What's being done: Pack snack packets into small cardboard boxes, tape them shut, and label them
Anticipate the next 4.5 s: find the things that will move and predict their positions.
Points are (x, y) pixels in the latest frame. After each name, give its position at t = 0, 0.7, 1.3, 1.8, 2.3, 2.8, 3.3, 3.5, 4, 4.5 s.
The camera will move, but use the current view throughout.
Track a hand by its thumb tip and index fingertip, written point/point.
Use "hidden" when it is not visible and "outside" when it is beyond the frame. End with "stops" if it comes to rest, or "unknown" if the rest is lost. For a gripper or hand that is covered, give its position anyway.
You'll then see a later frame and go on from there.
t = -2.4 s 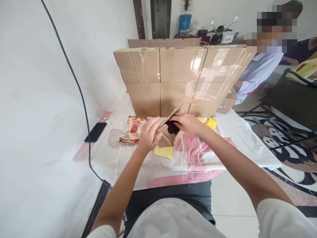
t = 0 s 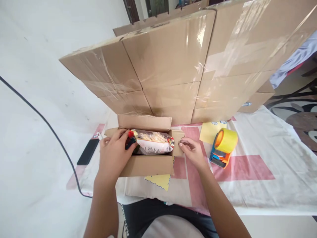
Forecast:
small cardboard box: (146, 149) (143, 140) (148, 136) (145, 137) (144, 138) (140, 138) stops
red and white snack packet: (151, 142) (147, 136) (147, 136) hidden hidden hidden hidden hidden hidden hidden
tape dispenser with yellow roll: (223, 147) (223, 147) (223, 147) (223, 147) (221, 149) (216, 153) (218, 152) (216, 154) (217, 156) (219, 153)
left hand: (137, 140)/(136, 131) (129, 154)/(111, 133) (135, 137)/(126, 125) (155, 146)/(150, 130) (155, 146)/(152, 132) (209, 171)/(199, 179) (209, 170)/(202, 174) (207, 174)/(201, 177) (211, 180)/(204, 184) (220, 176)/(213, 180)
right hand: (179, 143)/(180, 143) (168, 151)/(161, 141) (165, 139)/(169, 118) (161, 138)/(155, 132) (233, 147)/(225, 149) (231, 152)/(221, 156) (234, 151)/(224, 156) (231, 151)/(223, 157) (237, 153)/(227, 159) (238, 152)/(228, 157)

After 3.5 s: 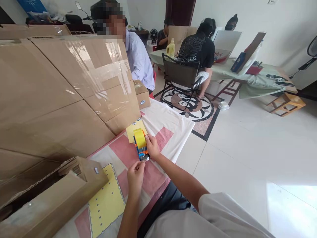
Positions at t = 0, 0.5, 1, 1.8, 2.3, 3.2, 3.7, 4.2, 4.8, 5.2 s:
tape dispenser with yellow roll: (141, 144) (142, 145) (142, 142) (142, 141) (143, 141) (143, 142) (145, 146) (147, 138) (137, 158) (136, 159)
strip of clear tape: hidden hidden hidden hidden (151, 163) (153, 167) (153, 170) (149, 194) (142, 193) (138, 201)
left hand: (144, 162)/(143, 169) (147, 164)/(146, 171) (148, 156)/(151, 163) (149, 156)/(150, 164) (153, 166)/(155, 174) (157, 174)/(156, 188) (157, 177)/(155, 190) (149, 193)/(151, 203) (142, 196)/(144, 190) (139, 204)/(140, 198)
right hand: (146, 135)/(146, 143) (148, 134)/(148, 142) (148, 133)/(148, 140) (149, 132)/(150, 139) (150, 131)/(149, 138) (147, 132)/(147, 137) (140, 136)/(145, 140) (147, 130)/(150, 133) (139, 143)/(139, 151) (135, 150)/(145, 153)

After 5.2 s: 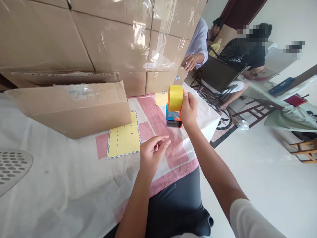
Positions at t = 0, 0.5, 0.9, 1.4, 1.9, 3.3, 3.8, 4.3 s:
tape dispenser with yellow roll: (175, 106) (168, 113) stops
strip of clear tape: (167, 139) (167, 142) (161, 146) (161, 148) (162, 156) (156, 158) (149, 160) (155, 163)
left hand: (169, 141)/(169, 138) (165, 145)/(167, 142) (160, 147)/(162, 156) (158, 149)/(159, 158) (166, 158)/(160, 170) (158, 162)/(157, 138) (150, 166)/(144, 138) (137, 155)/(135, 131)
right hand: (186, 90)/(185, 104) (177, 116)/(177, 110) (162, 148)/(158, 148) (170, 146)/(165, 155) (168, 153)/(169, 161) (156, 169)/(152, 163) (150, 177)/(144, 166) (157, 168)/(148, 162)

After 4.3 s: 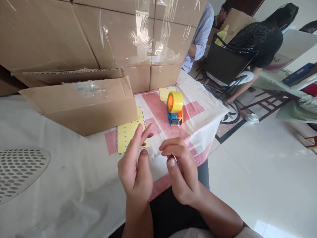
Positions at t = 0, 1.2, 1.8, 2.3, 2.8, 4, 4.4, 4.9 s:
tape dispenser with yellow roll: (175, 108) (175, 108) (175, 108) (175, 108) (177, 109) (177, 109) (182, 108) (184, 109)
left hand: (150, 150)/(147, 125) (190, 163)/(173, 120) (214, 158)/(204, 127) (198, 148)/(203, 126) (182, 134)/(181, 140) (183, 123)/(175, 133) (185, 124)/(178, 132) (189, 124)/(181, 132)
right hand: (171, 162)/(163, 157) (175, 143)/(176, 152) (201, 135)/(194, 146) (200, 125)/(200, 143) (189, 98)/(184, 103) (187, 98)/(182, 106) (191, 95)/(188, 105) (191, 93)/(185, 105)

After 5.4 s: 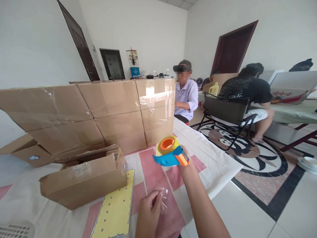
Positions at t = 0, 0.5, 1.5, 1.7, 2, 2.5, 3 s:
small cardboard box: (84, 177) (84, 177) (84, 177) (84, 177) (90, 175) (95, 176) (94, 178)
tape dispenser with yellow roll: (169, 152) (164, 153) stops
strip of clear tape: (163, 198) (153, 195) (88, 168) (82, 166) (87, 154) (88, 165) (91, 166)
left hand: (165, 190)/(165, 200) (152, 186)/(154, 197) (92, 170)/(96, 170) (89, 165)/(93, 163) (75, 166)/(65, 154) (74, 167)/(86, 163) (83, 174)/(89, 167)
right hand: (175, 140)/(172, 147) (168, 141)/(166, 151) (93, 161)/(94, 168) (89, 155)/(90, 162) (91, 142)/(94, 147) (89, 156)/(91, 159) (93, 162)/(95, 155)

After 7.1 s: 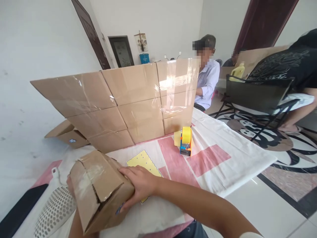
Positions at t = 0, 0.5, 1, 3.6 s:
small cardboard box: (101, 190) (95, 193) (100, 174) (252, 144)
yellow dotted label sheet: (144, 165) (144, 165) (144, 165) (146, 172)
strip of clear tape: (93, 172) (85, 181) (92, 164) hidden
right hand: (119, 216)/(116, 169) (116, 222)/(109, 179) (110, 196)/(117, 161) (256, 160)/(304, 149)

